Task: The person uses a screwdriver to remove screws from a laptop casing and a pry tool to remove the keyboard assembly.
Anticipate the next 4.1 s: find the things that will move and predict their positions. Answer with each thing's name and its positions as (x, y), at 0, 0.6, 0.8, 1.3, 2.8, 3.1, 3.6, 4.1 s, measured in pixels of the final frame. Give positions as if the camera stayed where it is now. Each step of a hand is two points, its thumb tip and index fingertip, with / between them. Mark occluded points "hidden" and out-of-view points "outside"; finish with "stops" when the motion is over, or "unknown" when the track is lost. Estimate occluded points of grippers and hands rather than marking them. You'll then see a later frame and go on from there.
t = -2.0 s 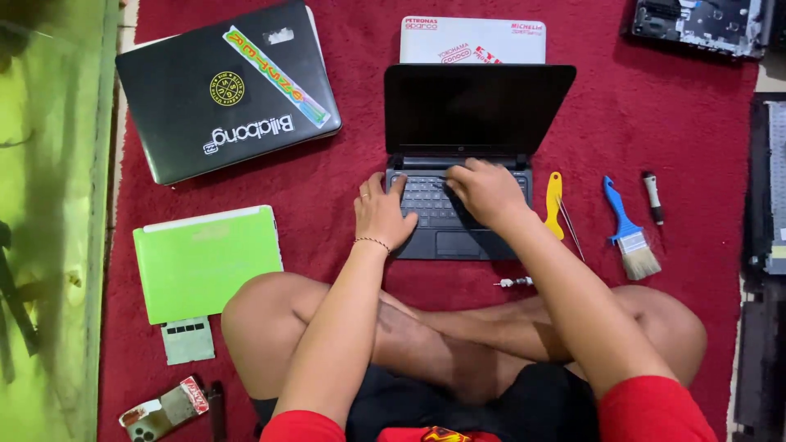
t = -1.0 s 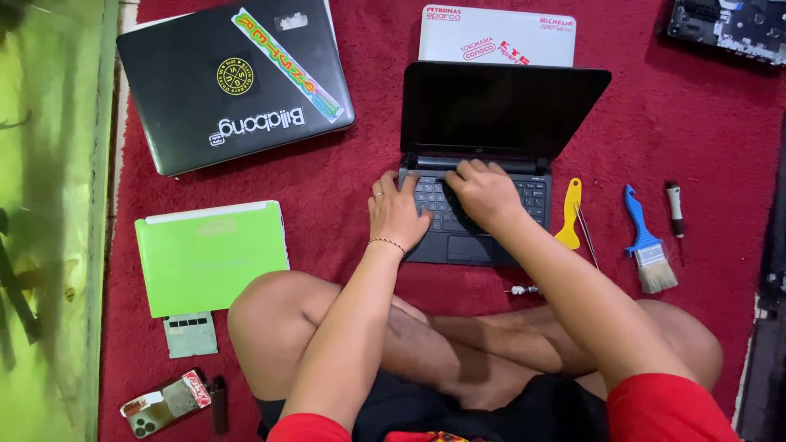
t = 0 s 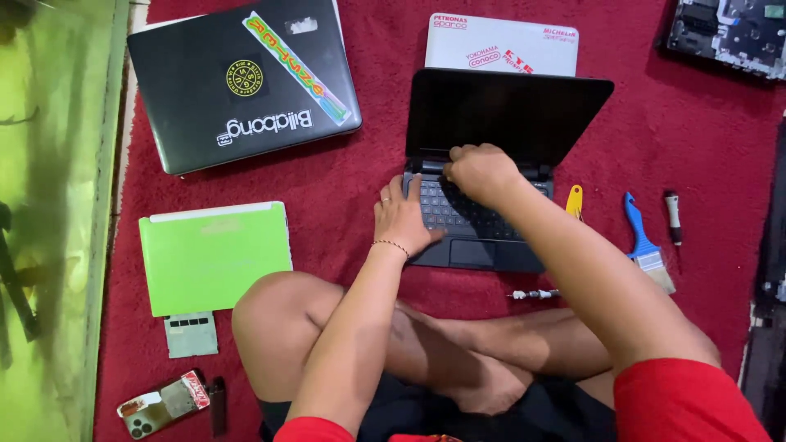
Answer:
left hand: (443, 234)/(418, 176) (439, 254)/(418, 180) (439, 252)/(418, 178) (440, 254)/(427, 178) (438, 256)/(422, 176) (439, 255)/(423, 176) (447, 265)/(454, 189) (480, 238)/(474, 186)
right hand: (451, 178)/(456, 174) (453, 181)/(459, 179) (455, 180)/(458, 179) (476, 182)/(476, 176) (505, 189)/(506, 187) (511, 187)/(513, 184) (524, 191)/(531, 192) (520, 191)/(521, 189)

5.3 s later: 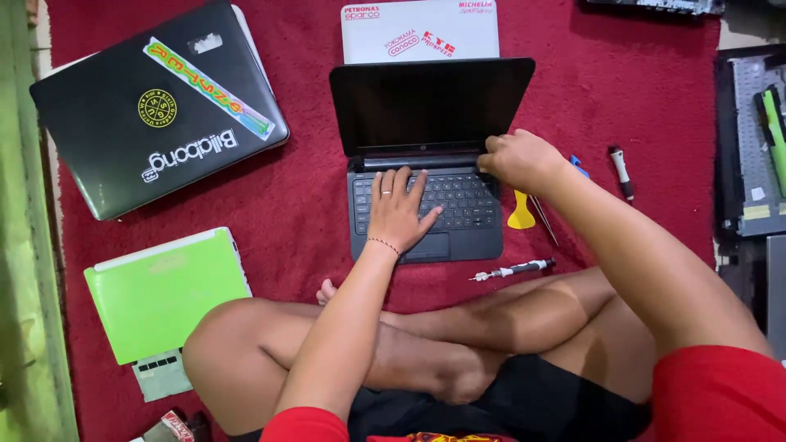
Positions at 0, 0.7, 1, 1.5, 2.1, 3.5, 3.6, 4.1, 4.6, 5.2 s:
black laptop keyboard: (429, 201) (429, 201) (429, 201) (424, 201) (426, 204) (383, 167) (334, 159) (253, 228) (267, 235) (266, 236)
flat metal pry tool with white and red handle: hidden hidden hidden (498, 181) (513, 191) (564, 206) stops
left hand: (438, 211)/(424, 175) (441, 215)/(419, 175) (440, 216)/(419, 175) (440, 203)/(415, 175) (435, 206)/(421, 182) (332, 209)/(326, 184) (290, 211)/(276, 184) (247, 255)/(240, 258) (232, 259)/(225, 251) (351, 252)/(350, 235)
right hand: (486, 168)/(490, 170) (496, 172)/(499, 170) (497, 174)/(498, 170) (498, 186)/(502, 185) (504, 207)/(509, 194) (443, 208)/(435, 184) (385, 225)/(380, 191) (289, 246)/(283, 215) (302, 256)/(296, 227) (514, 272)/(522, 263)

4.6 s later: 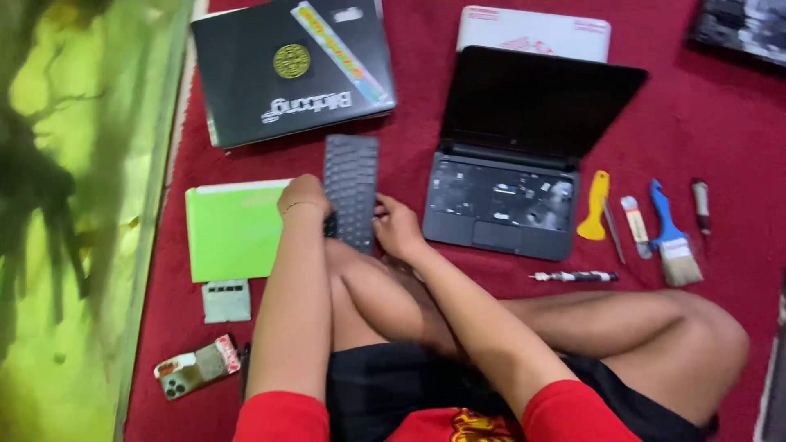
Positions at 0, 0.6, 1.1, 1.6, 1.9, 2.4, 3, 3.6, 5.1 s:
black and silver screwdriver: (575, 276) (564, 275) (576, 251) (551, 231) (551, 221) (474, 163) (467, 163) (441, 168) (440, 155)
left hand: (323, 204)/(316, 197) (430, 221)/(430, 207) (417, 211)/(423, 207) (427, 224)/(424, 215) (429, 217)/(431, 197) (450, 223)/(440, 180) (450, 221)/(440, 181) (445, 221)/(434, 181) (434, 189)/(436, 171)
right hand: (374, 221)/(374, 195) (575, 279)/(584, 273) (580, 267)/(574, 259) (559, 247)/(560, 235) (556, 238)/(562, 229) (483, 173)/(483, 154) (472, 165)/(480, 153) (448, 159)/(453, 155) (452, 148)/(451, 135)

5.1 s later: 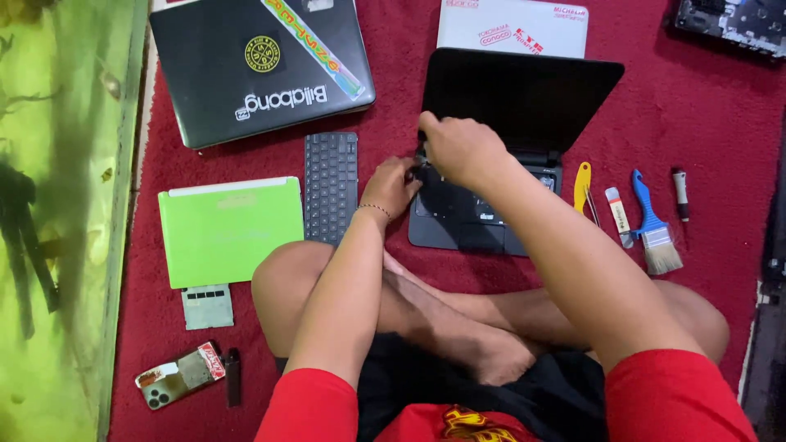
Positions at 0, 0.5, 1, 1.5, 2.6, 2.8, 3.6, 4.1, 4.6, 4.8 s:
black and silver screwdriver: (421, 152) (421, 148) (424, 154) (431, 156) (465, 155) (462, 155) (438, 158) (438, 152) stops
left hand: (418, 185)/(418, 167) (418, 187)/(415, 175) (417, 183)/(417, 169) (419, 181)/(420, 167) (395, 184)/(396, 187) (391, 182)/(393, 185) (398, 165)/(399, 159) (429, 191)/(429, 168) (430, 192)/(435, 173) (429, 189)/(434, 173)
right hand: (433, 145)/(432, 131) (428, 152)/(431, 133) (431, 163)/(430, 137) (439, 155)/(443, 143) (466, 157)/(472, 147) (460, 157)/(465, 149) (440, 162)/(443, 140) (449, 146)/(444, 127) (448, 146)/(450, 130) (449, 158)/(443, 127)

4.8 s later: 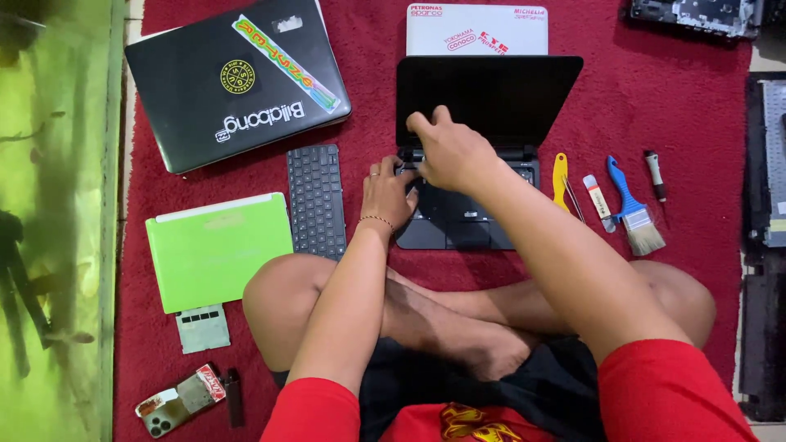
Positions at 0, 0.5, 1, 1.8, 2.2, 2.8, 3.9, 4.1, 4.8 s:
black and silver screwdriver: (418, 155) (418, 154) (424, 152) (428, 149) (452, 143) (501, 160) (482, 167) (481, 164) (488, 164)
left hand: (412, 193)/(416, 177) (413, 190)/(416, 176) (401, 175)/(403, 167) (411, 178)/(409, 166) (395, 173)/(393, 170) (379, 191)/(382, 190) (387, 187)/(380, 178) (420, 198)/(416, 170) (458, 233)/(457, 183)
right hand: (426, 161)/(417, 131) (430, 154)/(419, 133) (436, 150)/(431, 134) (432, 149)/(438, 139) (455, 146)/(462, 134) (505, 159)/(518, 146) (500, 168)/(483, 167) (487, 164)/(487, 144) (494, 171)/(490, 142)

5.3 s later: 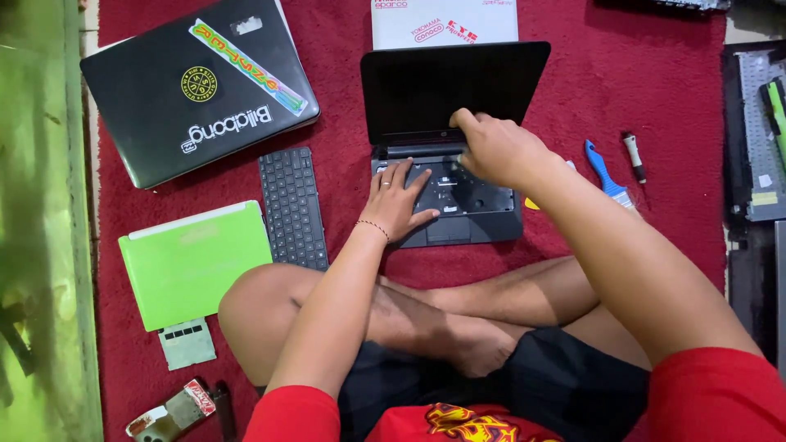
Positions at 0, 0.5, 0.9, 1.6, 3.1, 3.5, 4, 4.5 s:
black and silver screwdriver: (462, 157) (459, 157) (463, 157) (458, 156) (498, 171) (481, 176) stops
left hand: (437, 214)/(429, 173) (431, 215)/(427, 175) (427, 211)/(429, 175) (417, 185)/(417, 179) (346, 188)/(346, 190) (354, 186)/(358, 188) (371, 170)/(371, 160) (414, 196)/(414, 180)
right hand: (465, 154)/(465, 128) (465, 154)/(466, 135) (469, 165)/(465, 138) (463, 161)/(470, 148) (500, 174)/(508, 163) (483, 174)/(501, 173) (485, 170)/(490, 158) (481, 175)/(484, 143)

